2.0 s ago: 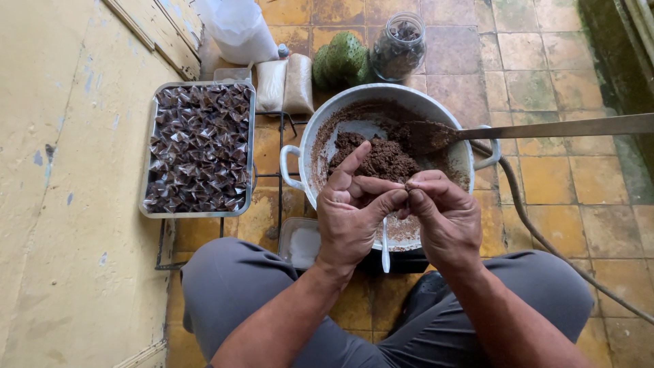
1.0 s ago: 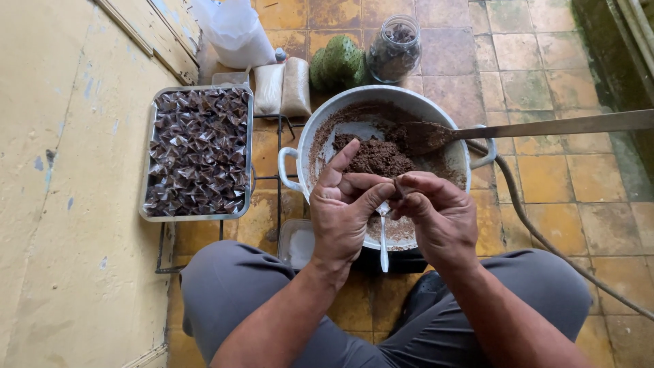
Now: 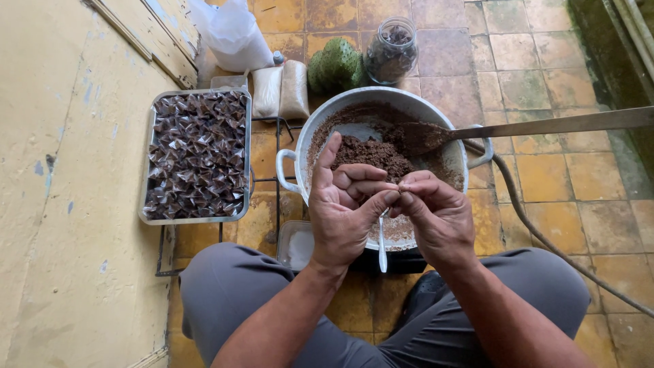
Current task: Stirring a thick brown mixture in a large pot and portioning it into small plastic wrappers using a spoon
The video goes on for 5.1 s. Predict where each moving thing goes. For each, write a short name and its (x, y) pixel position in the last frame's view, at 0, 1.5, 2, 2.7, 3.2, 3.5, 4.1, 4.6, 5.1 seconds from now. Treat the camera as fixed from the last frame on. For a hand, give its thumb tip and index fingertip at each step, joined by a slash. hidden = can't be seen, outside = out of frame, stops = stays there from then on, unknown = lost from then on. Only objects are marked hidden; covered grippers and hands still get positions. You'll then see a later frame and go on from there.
left hand: (394, 194)/(334, 138) (403, 200)/(400, 186) (405, 202)/(402, 190) (403, 199)/(402, 192) (398, 195)/(395, 188) (392, 190)/(390, 185) (399, 195)/(393, 188) stops

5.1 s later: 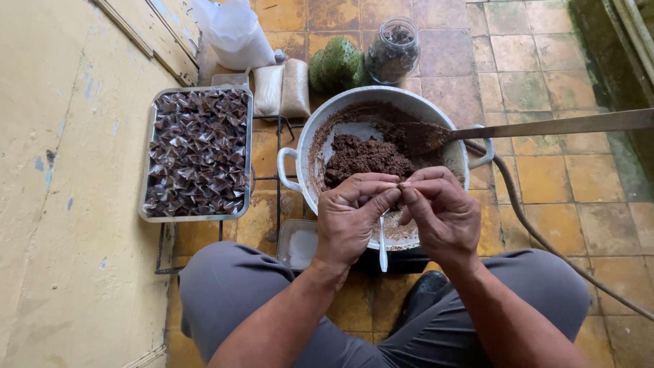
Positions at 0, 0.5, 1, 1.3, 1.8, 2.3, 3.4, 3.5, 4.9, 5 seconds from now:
wrapped brown sweet: (401, 185) (398, 184) (396, 183) (396, 184) (150, 140) (164, 133) hidden hidden hidden hidden
left hand: (402, 192)/(396, 187) (397, 191)/(392, 186) (392, 189)/(388, 185) (389, 188)/(384, 184) (142, 150)/(139, 147) (164, 133)/(167, 136) (140, 163)/(138, 156) (159, 174)/(155, 164) (292, 229)/(296, 237) (296, 229)/(298, 235)
right hand: (410, 189)/(403, 182) (404, 191)/(402, 180) (405, 191)/(401, 175) (403, 193)/(399, 171) (442, 189)/(443, 163) (446, 193)/(452, 168) (445, 342)/(419, 292) (449, 349)/(424, 299) (441, 331)/(418, 277) (443, 329)/(421, 278)

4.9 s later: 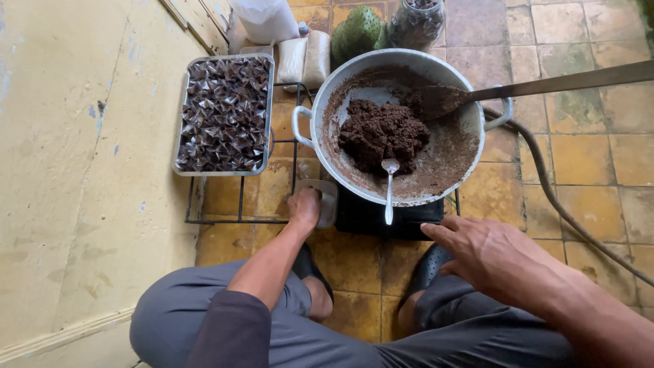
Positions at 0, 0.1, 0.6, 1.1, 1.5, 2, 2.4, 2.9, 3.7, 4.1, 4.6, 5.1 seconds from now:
clear plastic wrapper: hidden hidden hidden (315, 202) (309, 204) (306, 209) (305, 210) (326, 204) (337, 194) (380, 175) (395, 207) (379, 201)
left hand: (313, 193)/(316, 202) (316, 193)/(318, 200) (309, 192)/(322, 199) (307, 194)/(317, 204) (310, 198)/(312, 202) (302, 201)/(305, 202) (296, 206)/(299, 203) (320, 199)/(321, 196) (332, 202)/(325, 193) (319, 210)/(313, 201) (311, 196)/(310, 200) (376, 200)/(371, 195)
right hand: (447, 273)/(428, 224) (449, 271)/(430, 223) (456, 267)/(440, 223) (461, 264)/(444, 220) (462, 261)/(446, 219) (463, 258)/(449, 218) (453, 255)/(438, 214) (371, 214)/(372, 187) (347, 189)/(346, 177) (383, 178)/(382, 186) (399, 204)/(398, 208) (382, 211)/(383, 212)

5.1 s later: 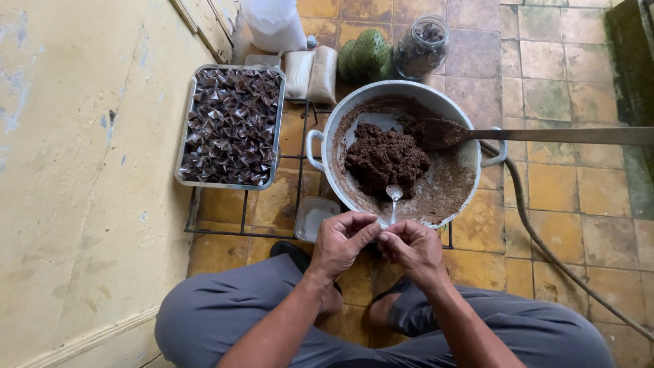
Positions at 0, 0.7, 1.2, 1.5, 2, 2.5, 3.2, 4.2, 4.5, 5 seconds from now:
small metal spoon: (393, 211) (396, 207) (403, 192) (424, 181) (418, 184) (425, 184) (425, 180) (417, 184) (422, 177) (418, 186)
clear plastic wrapper: (382, 225) (330, 209) (334, 211) (336, 211) stops
left hand: (382, 227)/(376, 220) (329, 212)/(329, 210) (334, 213)/(334, 213) stops
right hand: (383, 234)/(384, 234) (397, 245)/(395, 227) (401, 202)/(404, 194) (429, 197)/(426, 188) (427, 196)/(421, 189) (432, 197)/(426, 191) (433, 182)/(426, 181) (424, 191)/(419, 187) (432, 184)/(425, 181) (423, 193)/(419, 190)

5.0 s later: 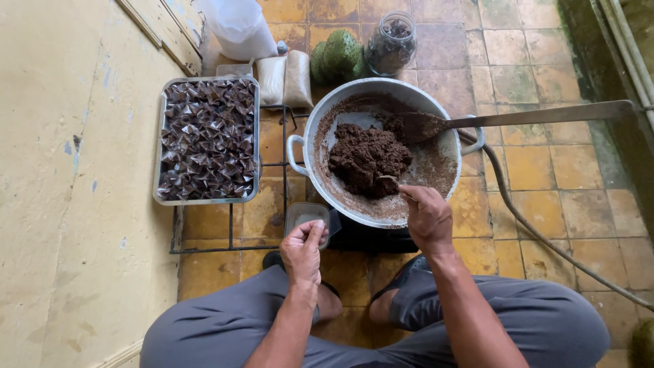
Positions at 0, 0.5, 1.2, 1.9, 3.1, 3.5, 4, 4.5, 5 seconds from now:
small metal spoon: (400, 187) (400, 182) (409, 185) (418, 188) (405, 207) (407, 206) (408, 210) (406, 213) (400, 207)
clear plastic wrapper: (325, 222) (322, 222) (324, 222) (338, 212) (367, 192) (369, 192) (369, 193) (369, 196) (346, 191)
left hand: (321, 223)/(321, 223) (319, 224)/(318, 225) (320, 224)/(320, 224) (333, 212)/(330, 211) (350, 196)/(347, 197) (350, 195)/(347, 196) (350, 193)/(347, 194) (350, 195)/(347, 196) (326, 189)/(324, 195)
right hand: (405, 193)/(401, 191) (405, 189)/(402, 187) (417, 186)/(409, 186) (436, 185)/(428, 185) (431, 235)/(429, 225) (432, 236)/(428, 227) (435, 241)/(432, 233) (428, 241)/(426, 232) (408, 221)/(403, 214)

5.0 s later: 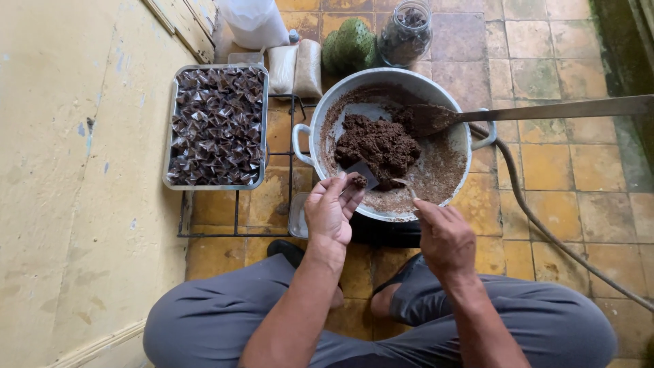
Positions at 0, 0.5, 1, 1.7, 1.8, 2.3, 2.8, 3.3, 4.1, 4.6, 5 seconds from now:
small metal spoon: (413, 194) (394, 200) stops
clear plastic wrapper: (360, 178) (361, 180) (376, 192) (396, 217) (396, 219) (395, 232) (402, 228) (414, 221) (418, 221) (412, 223) (408, 223)
left hand: (340, 175)/(338, 181) (341, 176)/(338, 181) (357, 181)/(353, 187) (382, 196)/(376, 201) (385, 200)/(378, 205) (392, 214)/(385, 214) (387, 190)/(393, 205) (405, 237)/(405, 217) (415, 232)/(411, 228) (428, 239)/(406, 188) (423, 232)/(399, 186)
right hand: (421, 210)/(416, 202) (381, 229)/(391, 208) (398, 214)/(406, 203) (409, 212)/(413, 203) (409, 217)/(409, 209) (409, 227)/(405, 228) (412, 229)/(412, 227) (421, 228)/(423, 223) (424, 229)/(427, 226) (421, 229)/(424, 226) (419, 229)/(420, 230)

